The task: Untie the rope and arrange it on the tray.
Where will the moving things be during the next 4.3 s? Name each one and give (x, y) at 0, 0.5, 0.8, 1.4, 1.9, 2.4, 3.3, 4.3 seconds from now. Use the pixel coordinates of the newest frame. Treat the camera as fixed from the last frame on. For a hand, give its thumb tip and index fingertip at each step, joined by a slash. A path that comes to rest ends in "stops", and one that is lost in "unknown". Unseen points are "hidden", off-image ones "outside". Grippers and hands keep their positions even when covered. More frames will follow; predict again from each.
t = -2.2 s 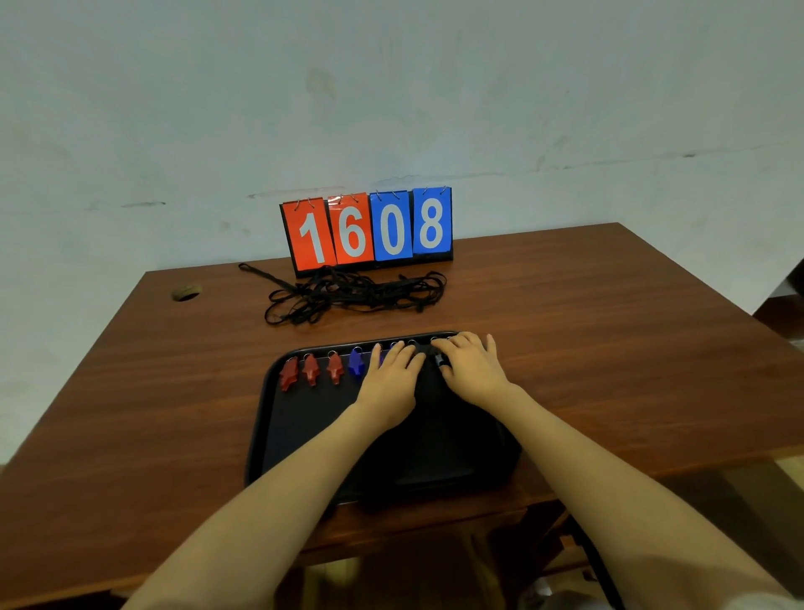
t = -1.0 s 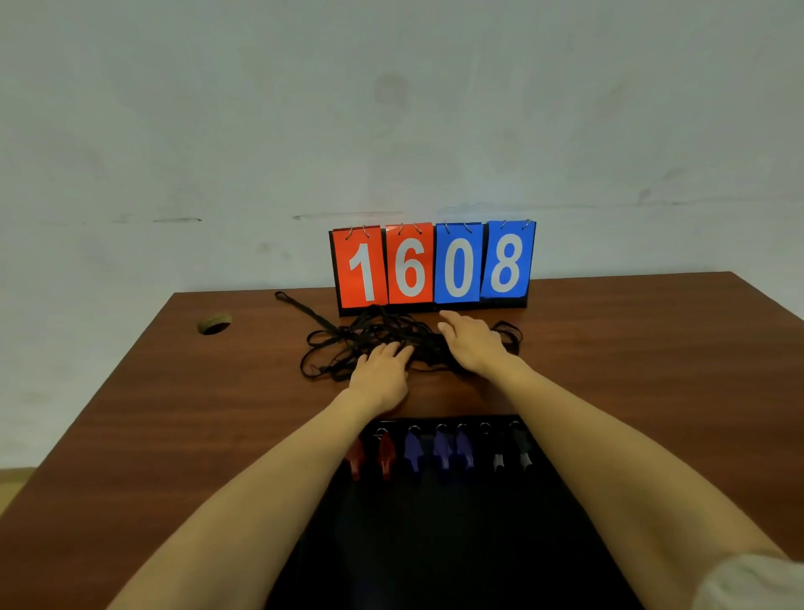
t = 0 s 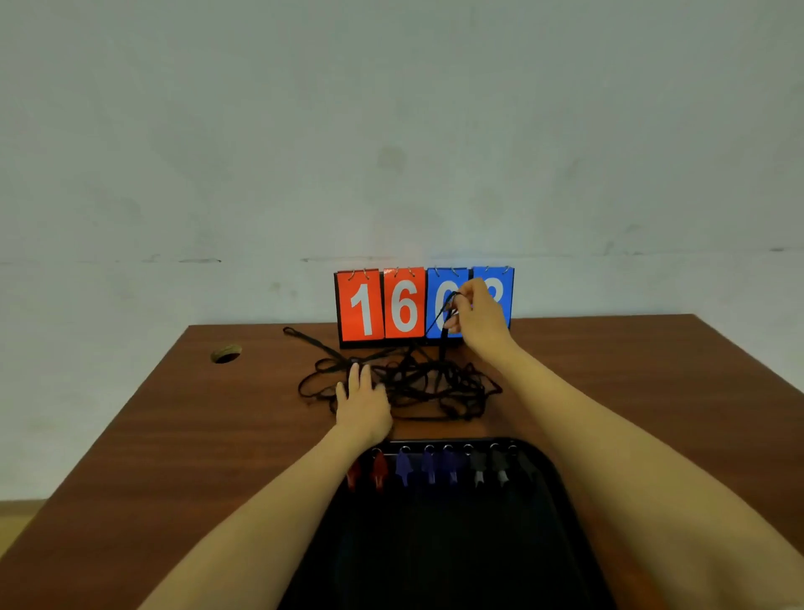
tangled bundle of black cords: (408, 379) (409, 398) (385, 374) (370, 394) (375, 401) (375, 400) (380, 404) (377, 397)
black lanyard cord: (443, 333) (439, 280) (437, 251) (429, 306) (425, 319) (430, 327) (447, 335) (494, 358)
left hand: (386, 401)/(381, 385) (419, 335)/(411, 332) (379, 268)/(387, 263) (382, 300)/(383, 303) (389, 346)/(387, 349) (411, 300)/(416, 297) (415, 297)/(424, 307) (424, 300)/(418, 310)
right hand: (462, 292)/(457, 295) (478, 219)/(469, 218) (505, 228)/(501, 230) (477, 317)/(476, 306) (479, 296)/(460, 295) (443, 364)/(449, 309) (449, 293)/(433, 303) (467, 294)/(451, 304)

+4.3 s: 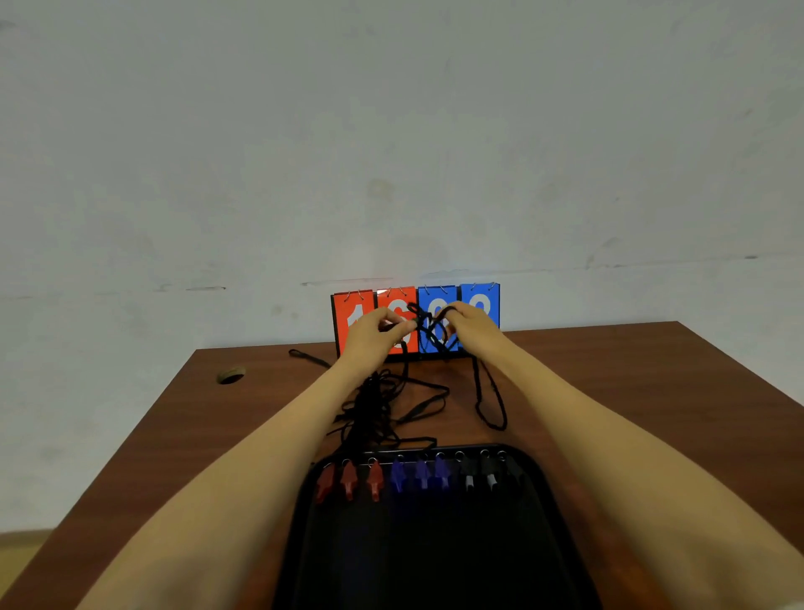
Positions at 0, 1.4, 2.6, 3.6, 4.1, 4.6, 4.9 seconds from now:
tangled bundle of black cords: (371, 409) (358, 420) stops
black lanyard cord: (476, 367) (507, 359) (491, 398) (434, 467) (445, 366) (437, 523) (445, 580)
left hand: (410, 316)/(405, 326) (413, 328)/(417, 336) (436, 301)/(463, 295) (459, 291)/(452, 296) (369, 387)/(371, 410) (316, 538)/(329, 521) (323, 577)/(326, 555)
right hand: (450, 310)/(436, 319) (497, 295)/(479, 302) (468, 371)/(467, 359) (473, 274)/(466, 274) (541, 317)/(555, 342) (566, 492)/(582, 519) (588, 565)/(606, 591)

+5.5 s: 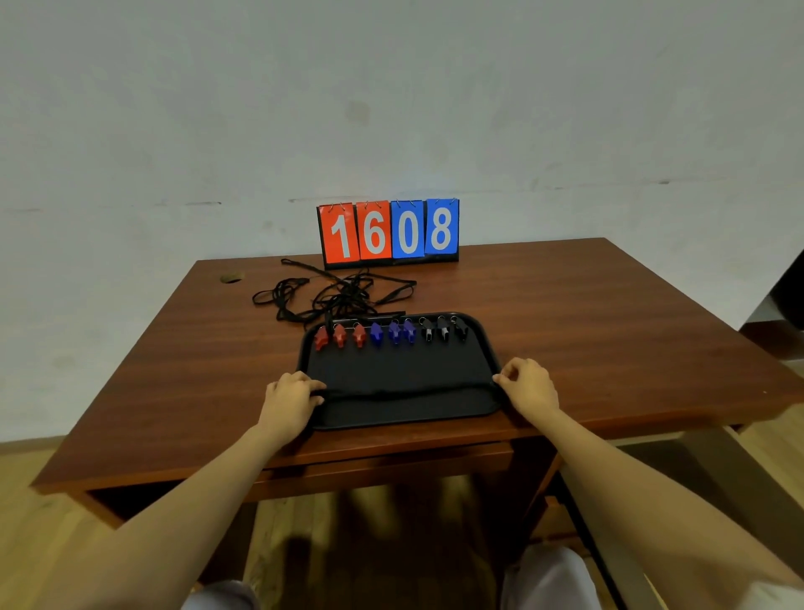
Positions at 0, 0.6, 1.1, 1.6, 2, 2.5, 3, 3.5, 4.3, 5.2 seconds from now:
tangled bundle of black cords: (340, 296) (340, 296) (340, 296) (321, 286) (326, 285) (332, 295) stops
black lanyard cord: hidden hidden hidden hidden (382, 303) (393, 222) (421, 140) (412, 152) (407, 339) (404, 385)
left hand: (319, 392)/(324, 379) (320, 390)/(324, 378) (371, 354)/(377, 334) (359, 296)/(365, 286) (341, 303)/(353, 296) (394, 228)/(396, 229) (374, 167)/(379, 177) (339, 145)/(343, 148) (335, 337)/(333, 340) (327, 376)/(331, 379)
right hand: (496, 374)/(505, 383) (498, 375)/(499, 376) (424, 339)/(422, 335) (380, 295)/(374, 291) (409, 288)/(405, 285) (402, 193)/(399, 190) (488, 74)/(487, 68) (506, 145)/(494, 153) (500, 335)/(502, 339) (498, 363)/(500, 373)

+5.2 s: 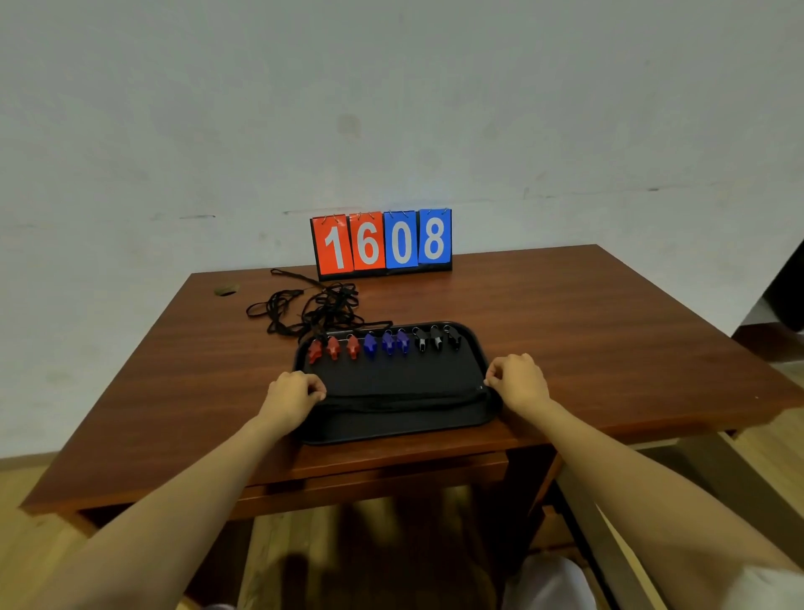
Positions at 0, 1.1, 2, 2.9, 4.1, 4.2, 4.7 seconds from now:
tangled bundle of black cords: (323, 311) (323, 311) (323, 311) (331, 317) (326, 287) (325, 273) (330, 291)
black lanyard cord: hidden hidden hidden (334, 296) (368, 149) (366, 131) (374, 184)
left hand: (320, 389)/(324, 392) (321, 402)/(327, 393) (313, 314)/(313, 315) (324, 310)/(327, 305) (338, 185)/(341, 189) (336, 143)/(337, 149) (362, 182)/(364, 185)
right hand: (490, 373)/(492, 383) (481, 385)/(472, 378) (362, 309)/(358, 300) (338, 285)/(336, 285) (433, 108)/(431, 111) (432, 137)/(428, 140) (380, 189)/(387, 170)

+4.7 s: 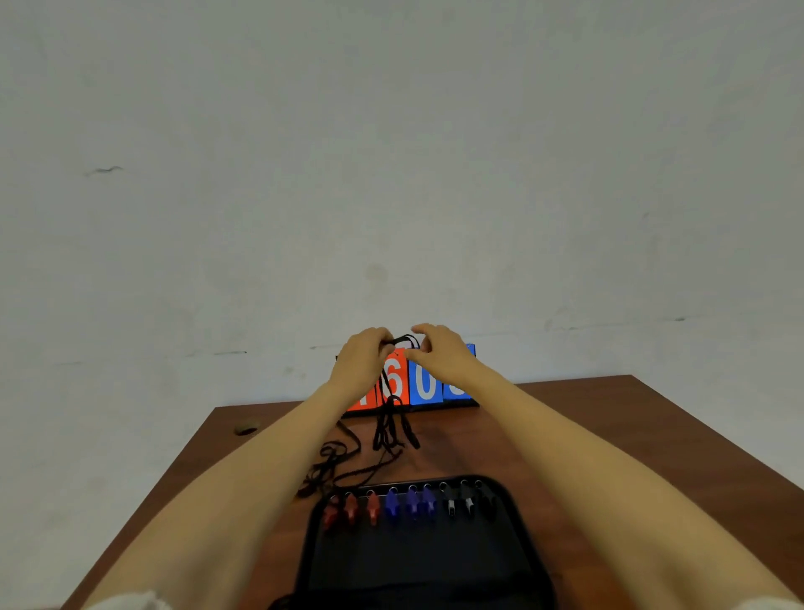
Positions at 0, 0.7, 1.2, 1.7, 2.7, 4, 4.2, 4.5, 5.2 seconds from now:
tangled bundle of black cords: (352, 457) (340, 457) (338, 448) (334, 441) (315, 464) stops
black lanyard cord: (400, 341) (407, 349) (419, 384) (412, 418) (405, 385) (428, 560) (426, 568) (424, 578) (423, 578)
left hand: (388, 340)/(390, 341) (376, 383)/(366, 396) (377, 371)/(376, 376) (336, 347)/(342, 348) (363, 384)/(366, 384) (323, 571)/(336, 553) (339, 568)/(345, 540) (333, 572)/(325, 554) (336, 583)/(324, 570)
right hand: (405, 347)/(412, 326) (453, 319)/(443, 327) (470, 371)/(471, 386) (500, 408)/(495, 410) (458, 363)/(445, 362) (540, 540)/(541, 553) (547, 555)/(549, 565) (541, 553)/(545, 561) (528, 548)/(526, 541)

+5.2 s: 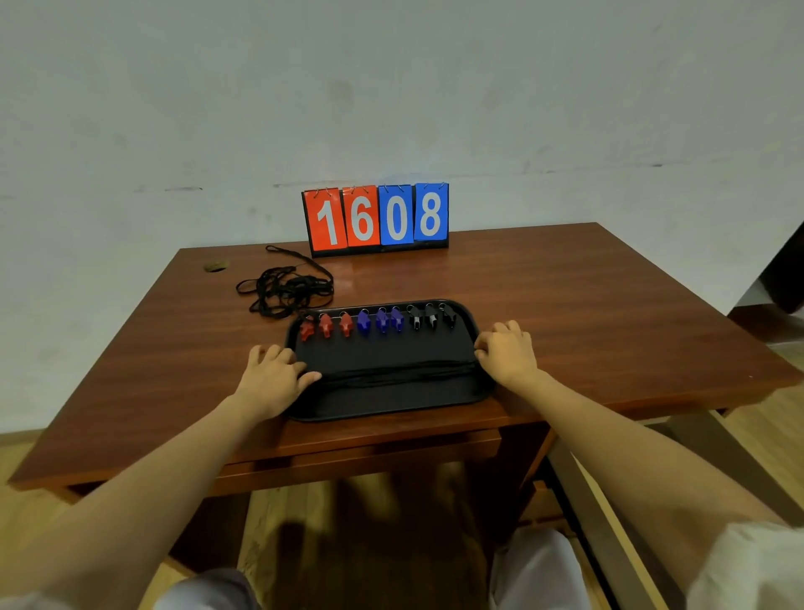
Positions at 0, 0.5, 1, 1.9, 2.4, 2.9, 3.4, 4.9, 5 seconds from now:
black lanyard cord: hidden hidden hidden hidden (287, 276) (291, 209) (338, 123) (386, 363) (385, 368)
left hand: (315, 371)/(304, 366) (312, 387)/(316, 368) (330, 380)/(332, 358) (283, 276)/(277, 263) (283, 280)/(280, 291) (288, 231)/(291, 240) (261, 160)/(264, 166) (279, 361)/(279, 369) (278, 364)/(280, 371)
right hand: (479, 344)/(478, 341) (480, 364)/(464, 355) (441, 361)/(429, 349) (310, 265)/(300, 252) (306, 267)/(304, 270) (316, 166)/(313, 161) (442, 77)/(443, 70) (499, 353)/(500, 360) (502, 355)/(504, 364)

